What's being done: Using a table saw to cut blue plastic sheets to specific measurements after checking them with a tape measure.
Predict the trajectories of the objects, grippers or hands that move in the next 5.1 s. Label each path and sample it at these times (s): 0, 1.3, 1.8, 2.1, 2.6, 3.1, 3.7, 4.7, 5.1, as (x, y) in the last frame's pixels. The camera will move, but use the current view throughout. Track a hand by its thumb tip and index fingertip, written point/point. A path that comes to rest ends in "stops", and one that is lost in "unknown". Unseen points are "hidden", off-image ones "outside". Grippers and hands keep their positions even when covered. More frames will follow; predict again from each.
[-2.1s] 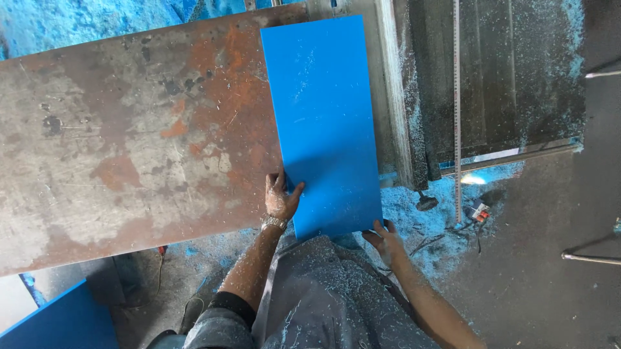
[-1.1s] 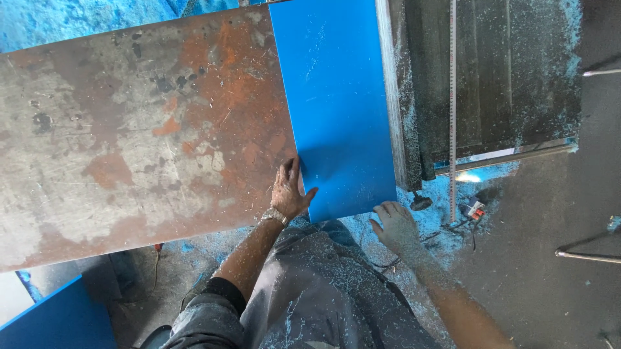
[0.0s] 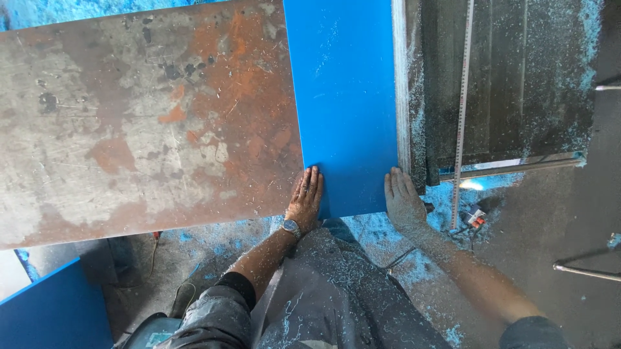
blue plastic sheet: (344, 97) (355, 159) stops
white measuring tape strip: (463, 102) (468, 200) (332, 243) (256, 249) (251, 236) (252, 232) stops
left hand: (326, 223)/(318, 175) (418, 225)/(418, 213) (233, 244)/(230, 240) (271, 238)/(266, 234) (265, 230)/(261, 229) (266, 226)/(260, 225) stops
right hand: (390, 198)/(389, 174) (385, 225)/(374, 210) (440, 229)/(429, 226) (357, 220)/(349, 231) (369, 210)/(363, 216) (368, 210)/(363, 215) (367, 211)/(363, 217) (363, 223)/(368, 220) (355, 224)/(366, 207)

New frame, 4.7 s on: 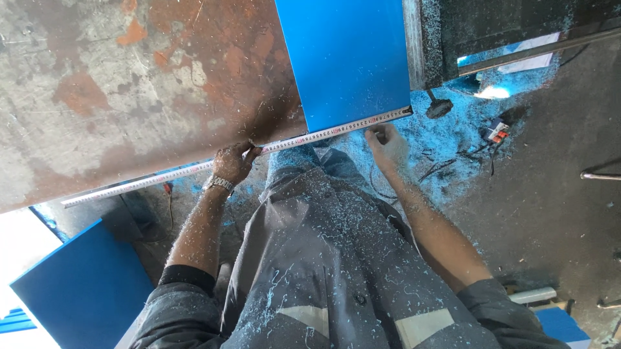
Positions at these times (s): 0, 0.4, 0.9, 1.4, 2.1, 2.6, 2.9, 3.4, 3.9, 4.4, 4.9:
blue plastic sheet: (344, 27) (344, 27) (344, 27) (344, 27) (344, 27) (344, 27) outside outside outside outside outside
white measuring tape strip: (243, 153) (243, 154) (242, 155) (239, 156) (203, 119) outside outside outside stops
left hand: (259, 150)/(253, 149) (260, 150)/(254, 150) (260, 150)/(254, 150) (259, 150)/(254, 151) (277, 134)/(275, 119) (308, 139)/(298, 106) (322, 148)/(308, 95) (324, 141)/(316, 84) (329, 135)/(316, 81) (331, 131)/(316, 80) (331, 131)/(316, 78)
right hand: (368, 134)/(374, 131) (359, 135)/(370, 115) (359, 132)/(369, 112) (322, 154)/(329, 127) (346, 155)/(353, 144) (483, 70)/(496, 70) (425, 63)/(447, 34) (406, 97)/(398, 72) (400, 98)/(398, 74) (400, 94)/(400, 68) (401, 90)/(400, 64)

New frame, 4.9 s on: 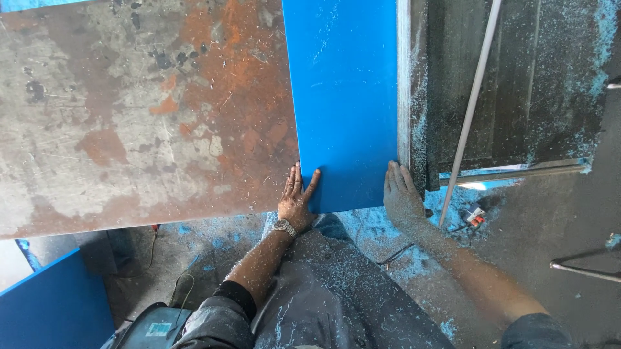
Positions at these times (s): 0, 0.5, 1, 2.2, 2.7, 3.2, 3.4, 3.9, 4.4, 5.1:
blue plastic sheet: (343, 92) (345, 92) (346, 94) (348, 108) (349, 115) (349, 133) (349, 135) (350, 144) (353, 155) (353, 163)
right hand: (390, 191)/(391, 170) (391, 189)/(391, 169) (389, 190)/(391, 169) (406, 171)/(397, 158) (397, 176)/(394, 157) (390, 201)/(392, 165) (389, 204)/(392, 164) (393, 189)/(393, 159) (394, 201)/(396, 159) (393, 204)/(395, 159)

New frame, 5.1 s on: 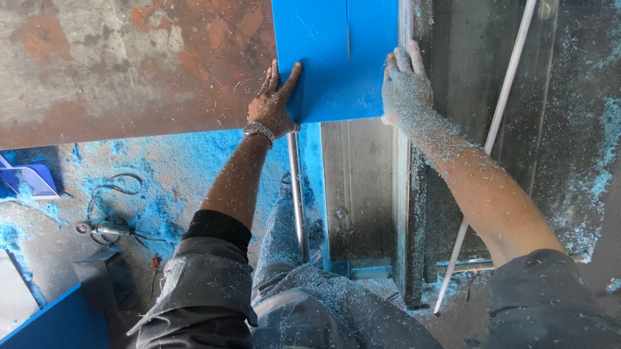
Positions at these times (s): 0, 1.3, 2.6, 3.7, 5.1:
blue plastic sheet: (336, 29) (303, 60) (253, 10) (238, 24) (248, 79)
narrow blue plastic strip: hidden (370, 65) outside (466, 51) (445, 52)
rusty metal sliding saw table: (102, 31) (109, 42) (98, 19) (108, 23) (112, 66)
left hand: (302, 136)/(299, 65) (289, 136)/(285, 67) (271, 89)/(227, 29) (276, 107)/(219, 70) (195, 182)/(192, 191)
right hand: (390, 128)/(393, 65) (387, 104)/(391, 46) outside (443, 105)/(488, 72) (325, 312)/(332, 297)

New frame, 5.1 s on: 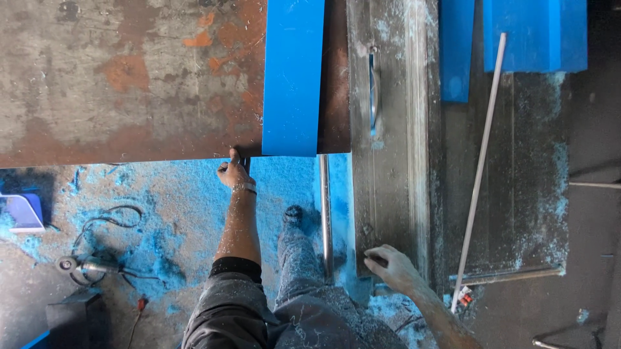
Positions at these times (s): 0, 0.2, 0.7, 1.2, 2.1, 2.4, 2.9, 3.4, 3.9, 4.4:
blue plastic sheet: (293, 58) (293, 58) (294, 32) (309, 57) (387, 82) (387, 74) (386, 65) (386, 58) (386, 50) (386, 43)
rusty metal sliding saw table: (163, 53) (166, 59) (164, 46) (166, 44) (172, 42) stops
left hand: (232, 149)/(226, 161) (234, 150)/(227, 161) (233, 143)/(221, 147) (286, 87)/(276, 85) (382, 92)/(361, 77) (383, 84)/(363, 68) (380, 78)/(362, 59) (380, 72)/(362, 54) (380, 62)/(362, 46) (379, 56)/(362, 38)
right hand: (366, 259)/(369, 252) (335, 218)/(336, 219) (309, 128)/(303, 138) (341, 156)/(338, 161) (406, 174)/(403, 182) (404, 168)/(403, 179) (403, 162)/(394, 179) (403, 154)/(394, 172) (401, 150)/(394, 162) (400, 139)/(393, 152)

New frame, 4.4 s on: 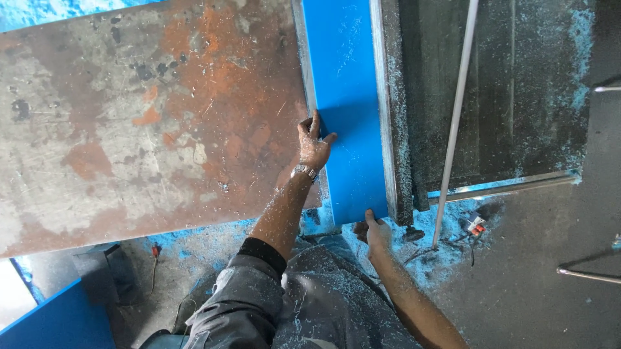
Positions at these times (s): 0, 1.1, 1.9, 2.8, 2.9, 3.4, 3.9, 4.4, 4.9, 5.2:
blue plastic sheet: (347, 107) (341, 84) (343, 69) (339, 44) (339, 44) (340, 59) (343, 67) (343, 77) (343, 73) (342, 65)
left hand: (336, 135)/(317, 111) (343, 206)/(325, 163) (339, 187)/(326, 149) (286, 158)/(262, 132) stops
right hand: (368, 211)/(363, 220) (365, 185)/(364, 190) (373, 173)/(374, 148) (377, 131)/(373, 109) (374, 136)/(372, 108) (372, 162)/(371, 120) (376, 156)/(371, 118) (375, 161)/(370, 115) (374, 151)/(370, 101) (373, 143)/(369, 88)

